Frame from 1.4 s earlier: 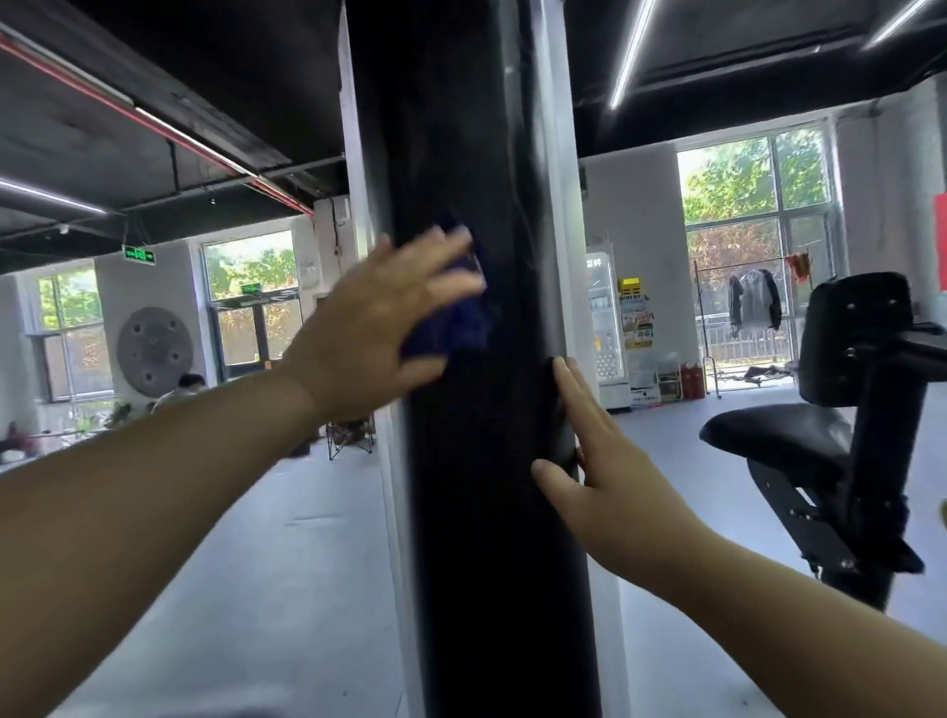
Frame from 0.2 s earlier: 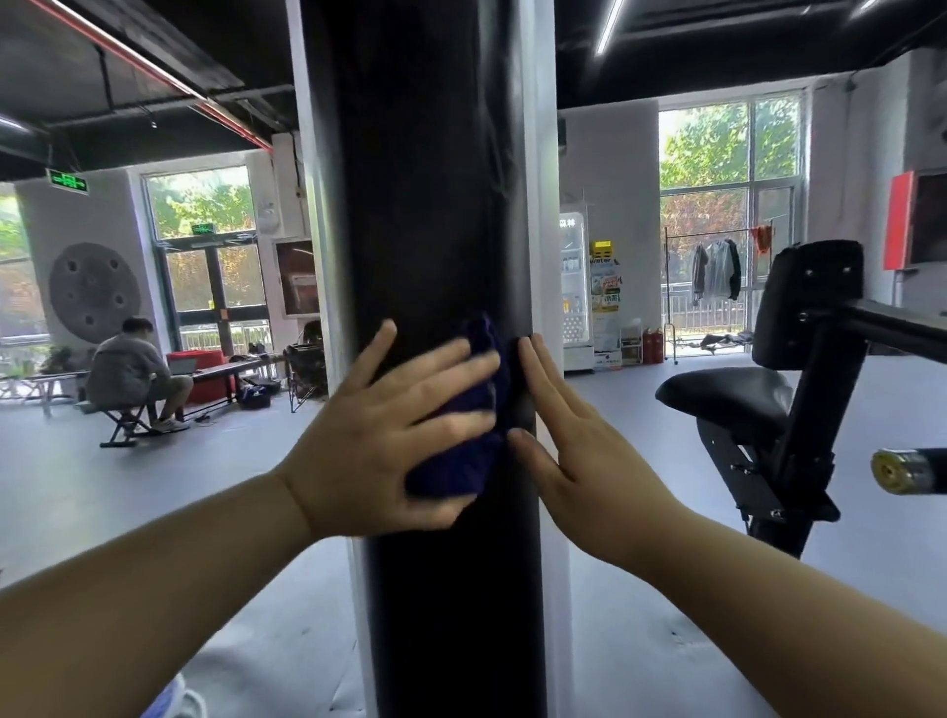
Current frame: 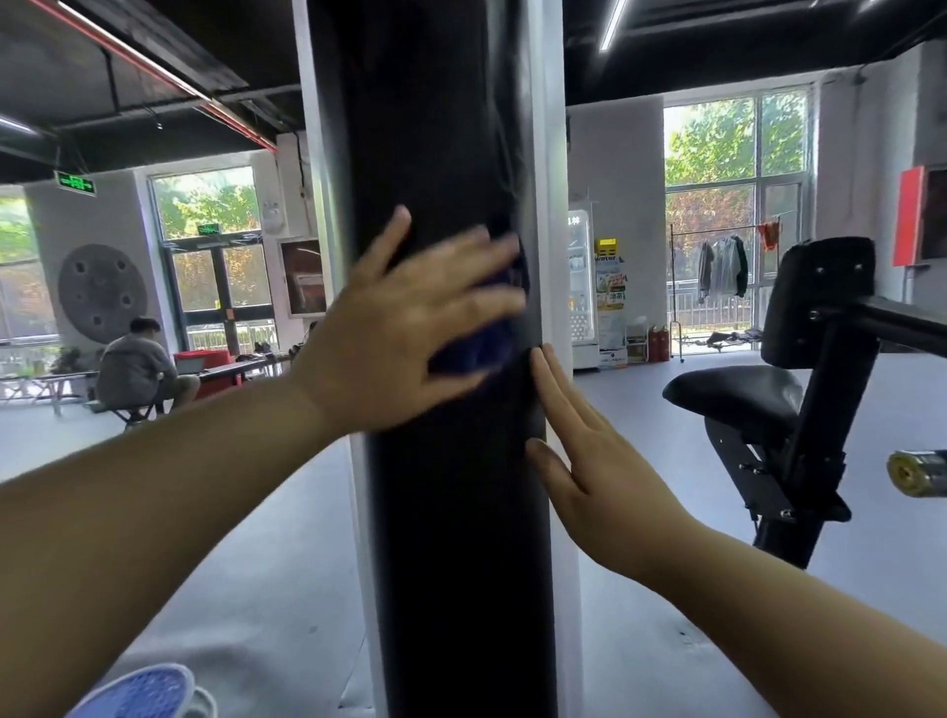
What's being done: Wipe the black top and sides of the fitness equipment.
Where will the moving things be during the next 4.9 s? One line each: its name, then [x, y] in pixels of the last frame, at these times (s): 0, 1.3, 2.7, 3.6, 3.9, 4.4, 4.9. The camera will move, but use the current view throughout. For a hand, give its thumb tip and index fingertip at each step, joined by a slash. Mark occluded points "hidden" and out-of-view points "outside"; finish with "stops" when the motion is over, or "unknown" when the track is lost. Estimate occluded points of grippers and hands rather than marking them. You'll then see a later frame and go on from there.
dark blue cloth: [481, 318] [420, 467] outside [478, 690] [555, 423] [557, 108] [518, 48]
left hand: [488, 351]/[509, 294] [433, 506]/[454, 441] outside/[475, 710] [454, 708]/[502, 687] [561, 472]/[563, 385] [456, 153]/[463, 75] [415, 146]/[453, 78]
right hand: [528, 438]/[531, 346] [520, 478]/[532, 394] [535, 574]/[531, 499] [567, 597]/[550, 522] [617, 432]/[577, 410] [540, 114]/[545, 97] [511, 71]/[506, 22]

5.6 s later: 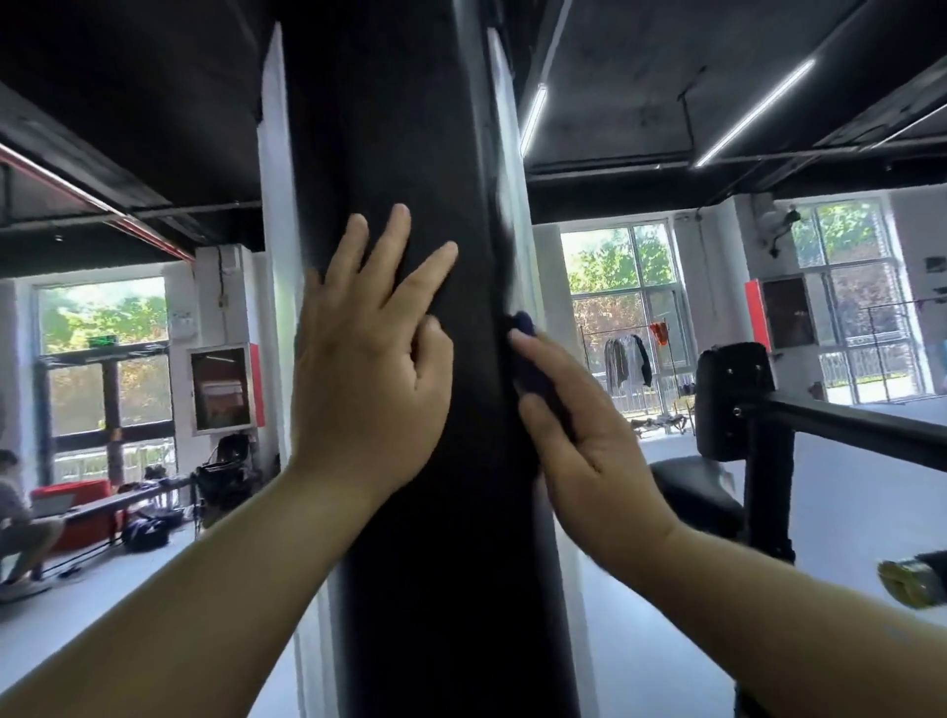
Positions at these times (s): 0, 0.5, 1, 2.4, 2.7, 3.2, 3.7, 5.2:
dark blue cloth: [530, 367] [545, 440] [547, 472] [579, 622] outside outside outside outside
left hand: [418, 314]/[441, 242] [425, 416]/[429, 333] [440, 558]/[445, 465] [487, 624]/[536, 545] [503, 656]/[534, 602] outside outside outside
right hand: [524, 393]/[507, 328] [540, 481]/[526, 399] [550, 521]/[540, 439] [572, 669]/[571, 589] outside outside outside outside

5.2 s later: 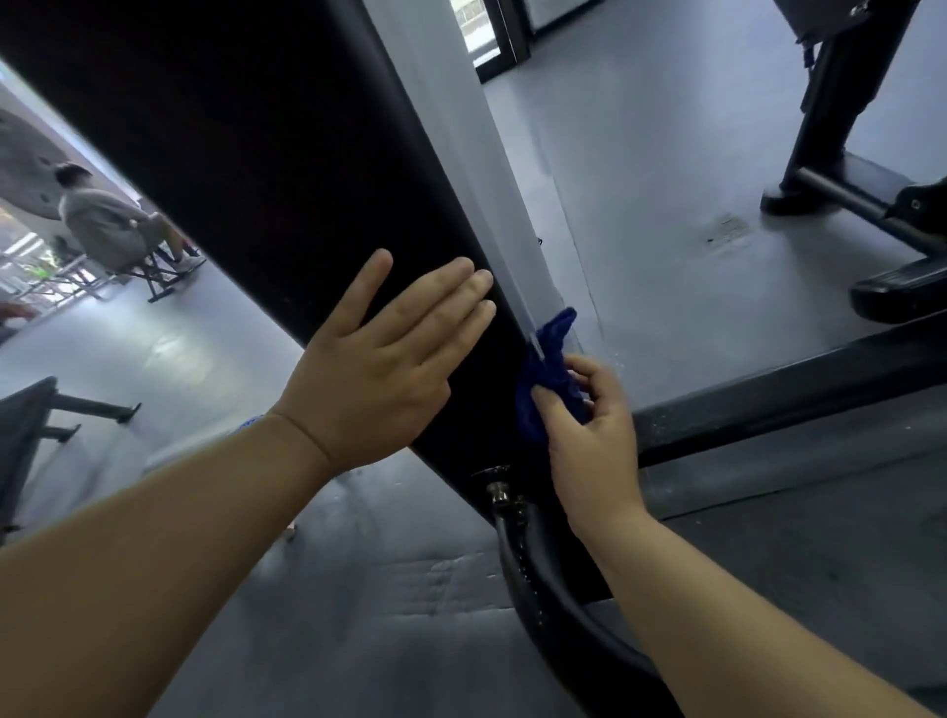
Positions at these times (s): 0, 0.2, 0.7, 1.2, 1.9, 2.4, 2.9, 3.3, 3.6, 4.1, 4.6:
dark blue cloth: [547, 378] [576, 438] [581, 462] [563, 420] [565, 394] [455, 48] outside outside outside [508, 209] [558, 351]
left hand: [430, 333]/[472, 275] [445, 353]/[487, 301] [471, 380]/[503, 333] [491, 392]/[504, 340] [452, 352]/[481, 304] [309, 19]/outside outside outside outside outside [432, 146]/[432, 102]
right hand: [535, 385]/[547, 364] [568, 443]/[568, 433] [579, 463]/[577, 450] [559, 425]/[557, 404] [564, 383]/[578, 352] [465, 5]/outside outside outside outside [522, 180]/[509, 143] [561, 330]/[568, 301]

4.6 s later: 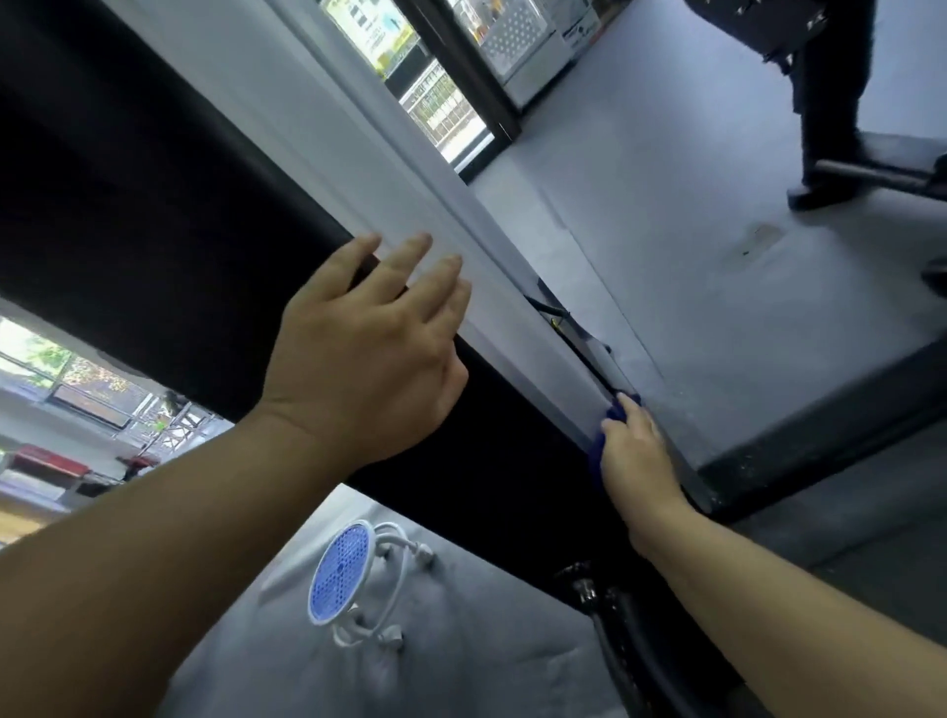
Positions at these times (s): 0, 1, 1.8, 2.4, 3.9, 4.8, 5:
dark blue cloth: [610, 434] [647, 466] [702, 511] [638, 564] [260, 291] [425, 376] [248, 335]
left hand: [442, 323]/[436, 278] [593, 424]/[594, 353] [598, 455]/[587, 424] [581, 454]/[557, 448] [298, 346]/[268, 312] [452, 388]/[409, 353] [313, 302]/[217, 310]
right hand: [606, 415]/[607, 381] [661, 484]/[653, 432] [697, 533]/[697, 493] [631, 535]/[623, 502] outside outside [17, 169]/outside

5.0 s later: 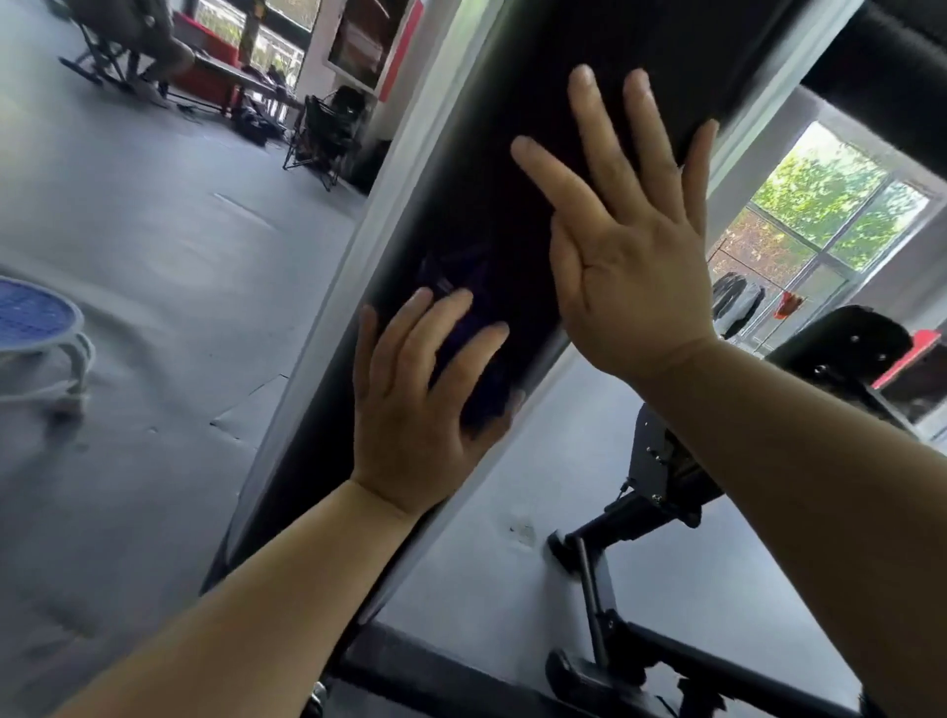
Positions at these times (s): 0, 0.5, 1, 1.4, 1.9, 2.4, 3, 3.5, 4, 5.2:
dark blue cloth: [466, 333] [410, 386] [362, 453] [375, 459] [361, 499] [278, 572] [283, 548] [294, 412] [332, 308] [387, 199]
left hand: [509, 376]/[487, 317] [470, 414]/[407, 361] [388, 456]/[329, 420] [394, 490]/[342, 436] [384, 539]/[343, 486] [329, 587]/[264, 552] [345, 589]/[248, 541] [304, 426]/[315, 383] [351, 311]/[348, 257] [380, 234]/[408, 200]
right hand: [569, 200]/[534, 134] [508, 256]/[482, 181] [476, 313]/[429, 243] [448, 336]/[407, 276] [440, 369]/[397, 304] [371, 445]/[337, 385] [350, 436]/[325, 386] [421, 293]/[394, 258] [487, 154]/[459, 103] [466, 162]/[471, 106]

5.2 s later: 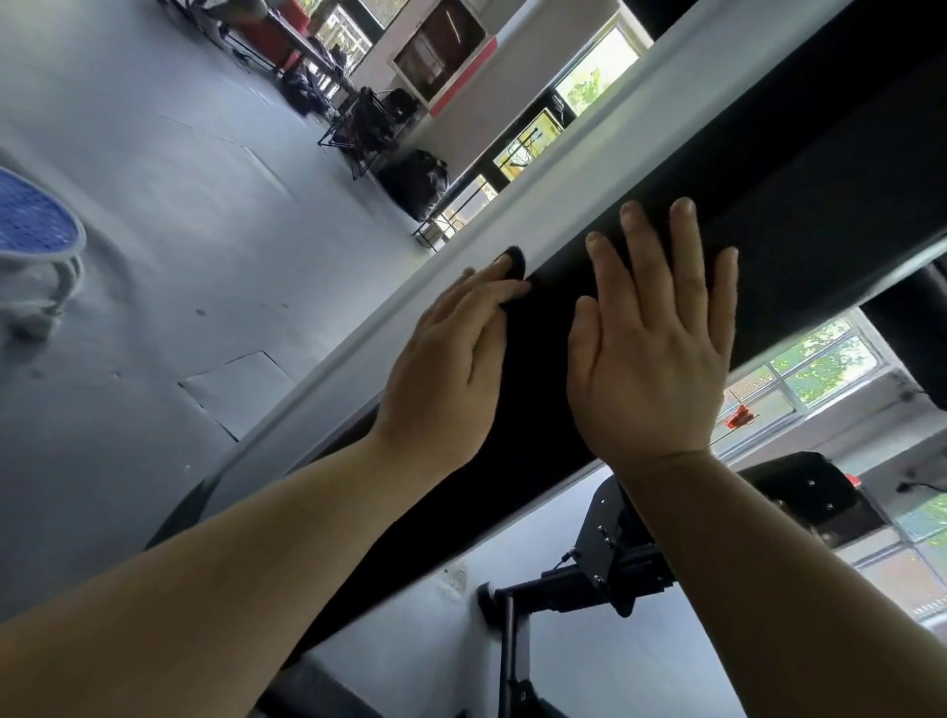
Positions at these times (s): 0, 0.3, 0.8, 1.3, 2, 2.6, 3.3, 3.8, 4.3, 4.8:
dark blue cloth: [506, 281] [405, 418] [357, 443] [526, 304] [391, 378] [201, 523] [357, 508] [445, 467] [365, 556] [256, 523]
left hand: [492, 313]/[521, 286] [390, 356]/[419, 347] [345, 398]/[353, 366] [516, 266]/[520, 223] [382, 415]/[394, 359] [198, 541]/[205, 502] [321, 544]/[361, 495] [407, 479]/[453, 452] [341, 539]/[392, 542] [242, 517]/[262, 480]
right hand: [600, 285]/[614, 234] [562, 309]/[568, 264] [501, 337]/[502, 298] [660, 245]/[656, 186] [455, 356]/[448, 328] [318, 456]/[332, 421] [436, 510]/[442, 443] [483, 541]/[527, 487] [456, 567]/[479, 509] [379, 506]/[356, 458]

